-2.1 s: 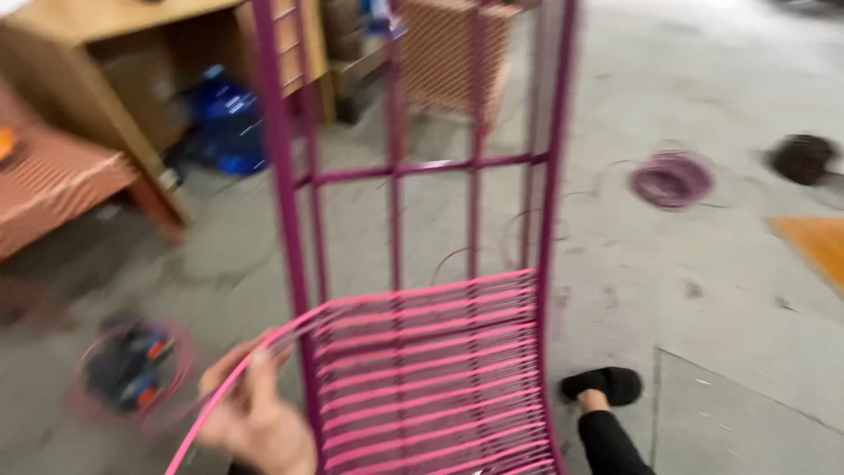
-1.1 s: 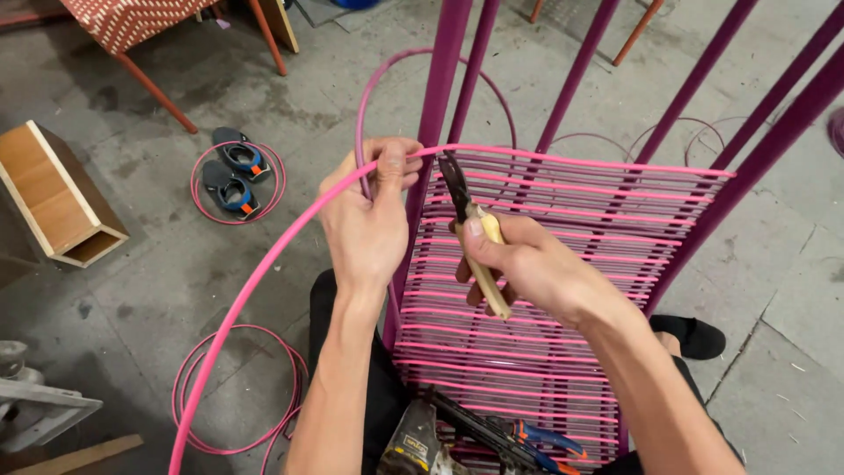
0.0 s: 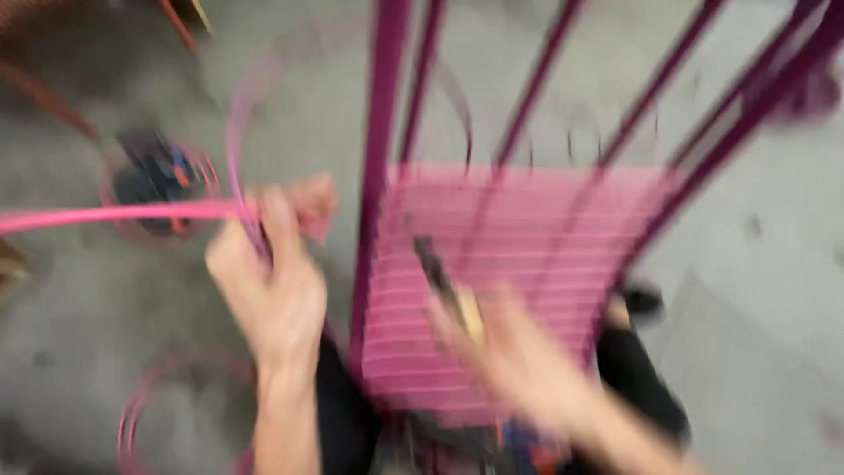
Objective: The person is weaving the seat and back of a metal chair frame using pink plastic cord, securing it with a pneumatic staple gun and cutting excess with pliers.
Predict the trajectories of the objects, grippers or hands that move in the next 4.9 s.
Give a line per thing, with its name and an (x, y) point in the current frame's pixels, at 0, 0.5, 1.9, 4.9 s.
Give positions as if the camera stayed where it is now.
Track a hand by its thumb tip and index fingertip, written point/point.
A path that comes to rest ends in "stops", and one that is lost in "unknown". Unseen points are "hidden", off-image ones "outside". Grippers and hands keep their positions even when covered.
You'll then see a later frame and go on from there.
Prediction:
yellow-handled cutting pliers: (455, 297) (503, 394) (600, 469) hidden
pink plastic cord: (158, 211) outside (544, 140) (591, 399)
purple plastic cord: (244, 112) (453, 49) (371, 294) hidden
left hand: (281, 178)/(311, 187) (393, 171)/(374, 176) (393, 147)/(395, 172) unknown
right hand: (439, 306)/(451, 330) (491, 406)/(507, 384) (497, 238)/(522, 183) (656, 409)/(653, 401)

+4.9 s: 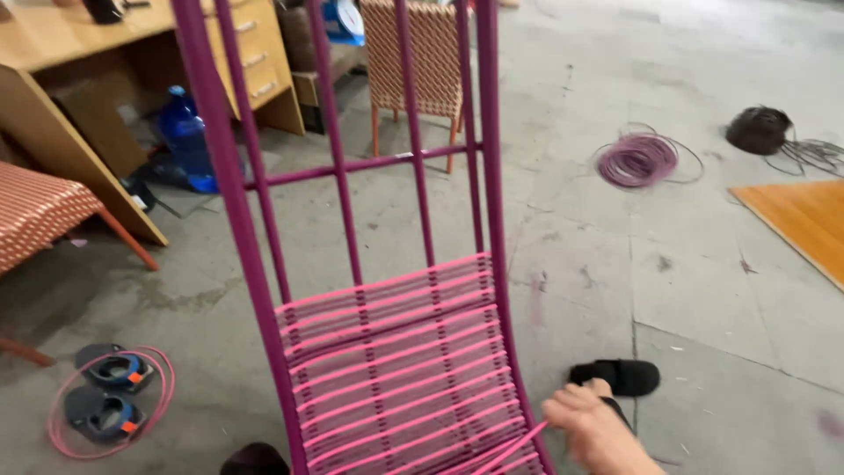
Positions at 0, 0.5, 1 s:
pink plastic cord: (508, 449) (379, 437) (462, 447)
purple plastic cord: hidden (318, 437) (470, 461)
right hand: (564, 439)/(556, 431) (507, 423)/(490, 411) (473, 426)/(465, 426)

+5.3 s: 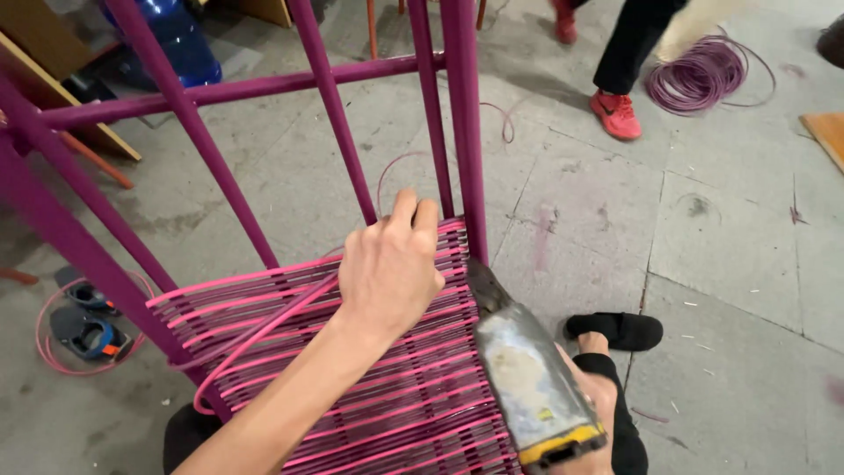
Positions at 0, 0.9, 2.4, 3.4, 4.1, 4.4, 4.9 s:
yellow-handled cutting pliers: hidden hidden hidden outside (610, 467) (647, 471) outside
pneumatic staple gun: hidden (467, 296) outside outside hidden hidden hidden
pink plastic cord: (244, 350) (239, 342) (239, 366) (310, 467) (436, 436) (465, 428) (443, 405)
purple plastic cord: (251, 335) (251, 330) (249, 347) (286, 473) (609, 402) (631, 408) (468, 338)
left hand: (424, 264)/(423, 225) (419, 263)/(415, 230) (416, 257)/(417, 252) (484, 396)/(485, 391) (588, 407)/(586, 402) (614, 411)/(618, 409) (489, 298)/(502, 305)

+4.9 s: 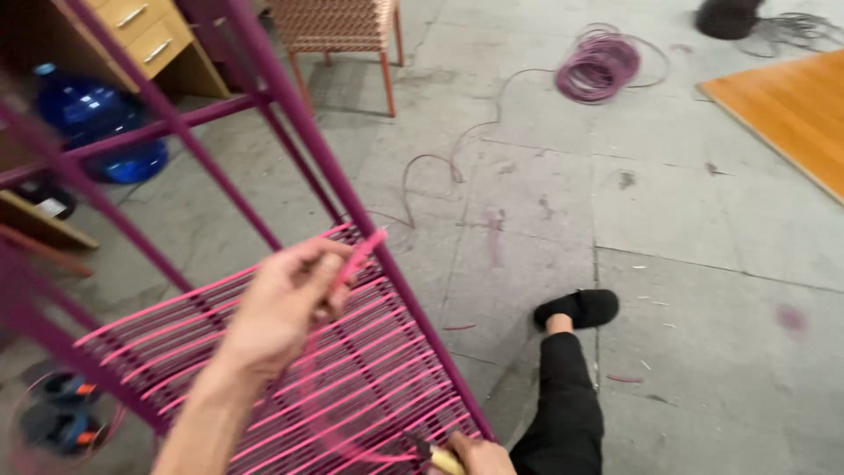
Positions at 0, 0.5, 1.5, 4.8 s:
pink plastic cord: (314, 356) (306, 298) (200, 460) (216, 332)
purple plastic cord: (330, 297) (291, 292) (159, 366) (157, 345)
left hand: (341, 259)/(358, 265) (285, 305)/(293, 304) (289, 250)/(301, 238) (300, 261)/(297, 218)
right hand: (441, 459)/(452, 439) (405, 352)/(403, 339) (367, 233)/(362, 231) (403, 408)/(405, 394)

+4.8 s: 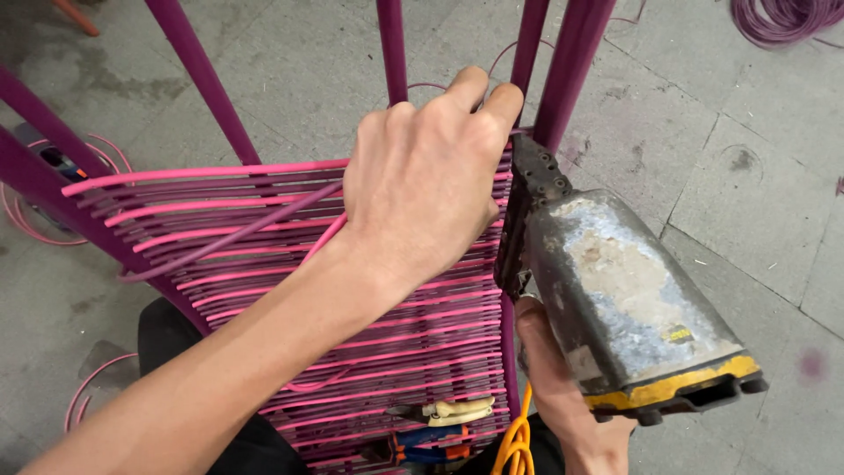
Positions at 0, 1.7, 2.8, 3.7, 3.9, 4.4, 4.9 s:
pneumatic staple gun: (613, 290) hidden outside stops
pink plastic cord: (326, 237) (315, 263) (140, 324) (96, 440) (175, 315) outside (250, 401)
purple plastic cord: (244, 234) (240, 253) (175, 267) (416, 172) (158, 263) (416, 148) (178, 253)
left hand: (466, 171)/(496, 102) (488, 138)/(462, 117) (348, 169)/(384, 164) (377, 157)/(381, 146) (366, 166)/(382, 141) (365, 173)/(372, 155) (376, 152)/(412, 127)

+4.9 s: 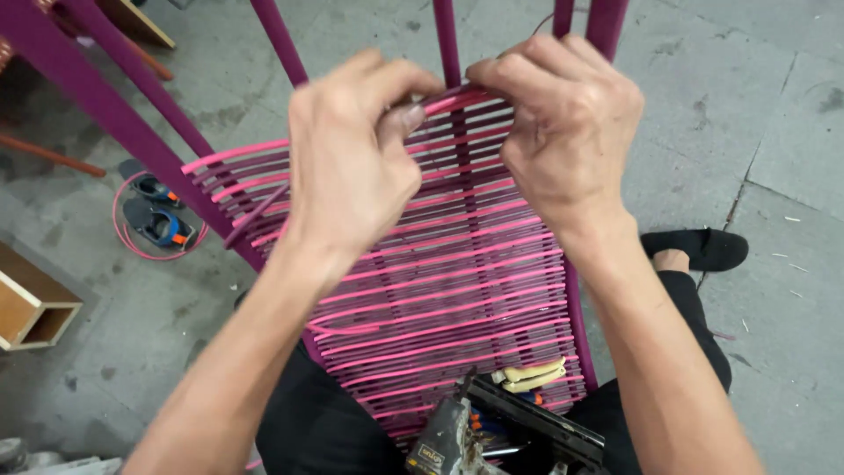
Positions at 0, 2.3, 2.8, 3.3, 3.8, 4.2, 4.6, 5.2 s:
pneumatic staple gun: (481, 430) hidden hidden (515, 270) (455, 377) (444, 413) (432, 418) (402, 430)
pink plastic cord: (323, 327) (304, 238) (315, 235) (289, 265) (279, 340) (259, 362) (289, 166) (241, 353)
purple plastic cord: (261, 211) (244, 150) (251, 155) (237, 173) (245, 221) (355, 142) (298, 171) (363, 130)
left hand: (405, 116)/(432, 88) (421, 102)/(414, 118) (427, 106)/(414, 126) (418, 116)/(408, 134) (410, 139)/(386, 141) (319, 170)/(296, 168) (255, 203)/(239, 200) (343, 143)/(323, 148)

